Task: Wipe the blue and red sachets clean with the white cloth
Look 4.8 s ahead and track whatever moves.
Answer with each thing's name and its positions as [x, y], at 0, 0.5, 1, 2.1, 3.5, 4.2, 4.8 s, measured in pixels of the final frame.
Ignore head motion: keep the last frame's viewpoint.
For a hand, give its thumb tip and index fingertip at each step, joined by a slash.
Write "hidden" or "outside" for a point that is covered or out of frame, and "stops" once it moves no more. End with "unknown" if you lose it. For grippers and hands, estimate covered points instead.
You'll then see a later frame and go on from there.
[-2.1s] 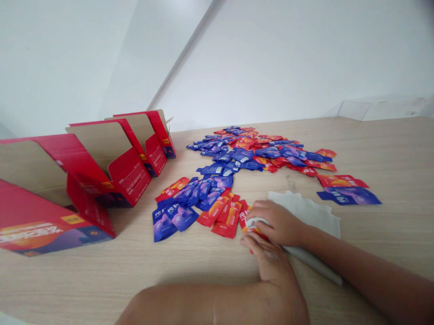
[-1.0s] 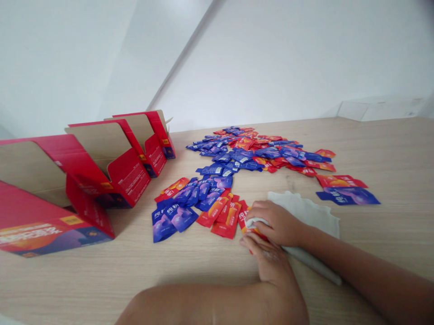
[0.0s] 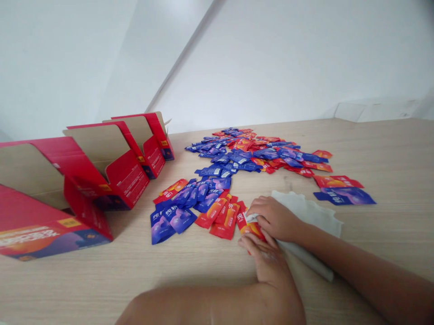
left hand: [264, 250]/[260, 231] [263, 250]/[253, 237] [264, 249]/[256, 235] stops
right hand: [260, 218]/[248, 220] [258, 227]/[247, 232] [259, 222]/[247, 224] [258, 223]/[246, 223] [258, 220]/[246, 220] unknown

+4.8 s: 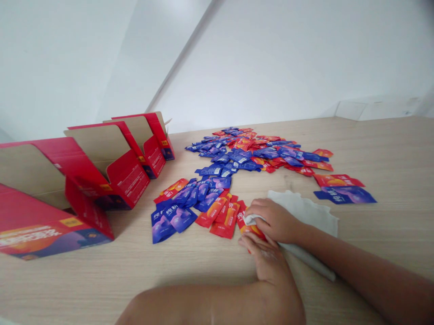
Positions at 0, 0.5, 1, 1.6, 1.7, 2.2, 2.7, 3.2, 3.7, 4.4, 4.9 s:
right hand: [258, 219]/[247, 219] [260, 228]/[248, 232] [261, 215]/[248, 214] [260, 218]/[249, 220] [260, 215]/[249, 216] [259, 224]/[247, 227] [262, 214]/[249, 215] [260, 223]/[250, 227] [262, 216]/[250, 217] [262, 212]/[251, 213] [260, 220]/[249, 223]

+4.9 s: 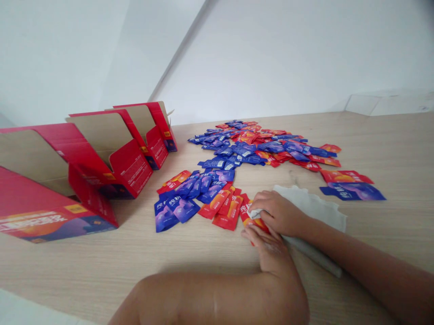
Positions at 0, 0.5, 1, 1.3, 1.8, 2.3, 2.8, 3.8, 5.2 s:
right hand: [263, 213]/[251, 215] [266, 208]/[252, 208] [264, 212]/[252, 215] [265, 207]/[253, 209] [263, 215]/[251, 218] [264, 210]/[252, 212] [263, 214]/[251, 216] [266, 203]/[255, 203] [262, 215]/[251, 217]

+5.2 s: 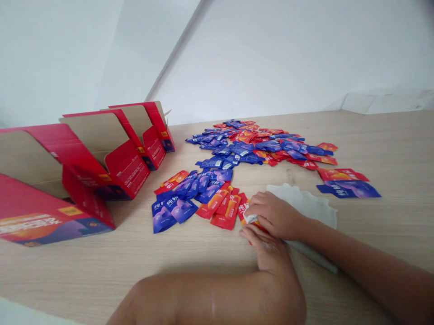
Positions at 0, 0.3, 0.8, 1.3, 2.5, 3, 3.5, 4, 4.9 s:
white cloth: [306, 209] [309, 208] [317, 208] [309, 208] [308, 208] [310, 208] [316, 208] [309, 209] [318, 208]
right hand: [260, 214]/[248, 216] [261, 213]/[249, 215] [262, 205]/[254, 208] [261, 215]/[249, 219] [261, 216]/[249, 217] [262, 213]/[250, 214] [263, 206]/[254, 208] [261, 214]/[249, 216] [264, 203]/[254, 205]

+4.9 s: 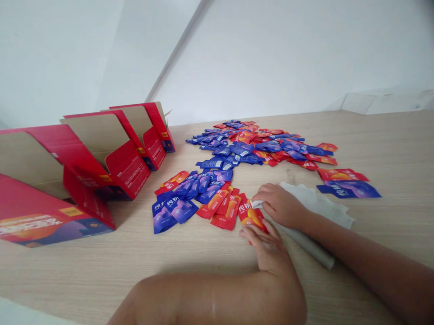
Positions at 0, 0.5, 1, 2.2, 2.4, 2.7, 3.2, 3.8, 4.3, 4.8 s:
right hand: [264, 203]/[254, 205] [262, 211]/[250, 213] [263, 207]/[253, 210] [263, 211]/[251, 212] [262, 210]/[251, 212] [262, 207]/[254, 211] [262, 209]/[250, 210] [262, 211]/[250, 213] [262, 209]/[253, 212] [263, 203]/[253, 204]

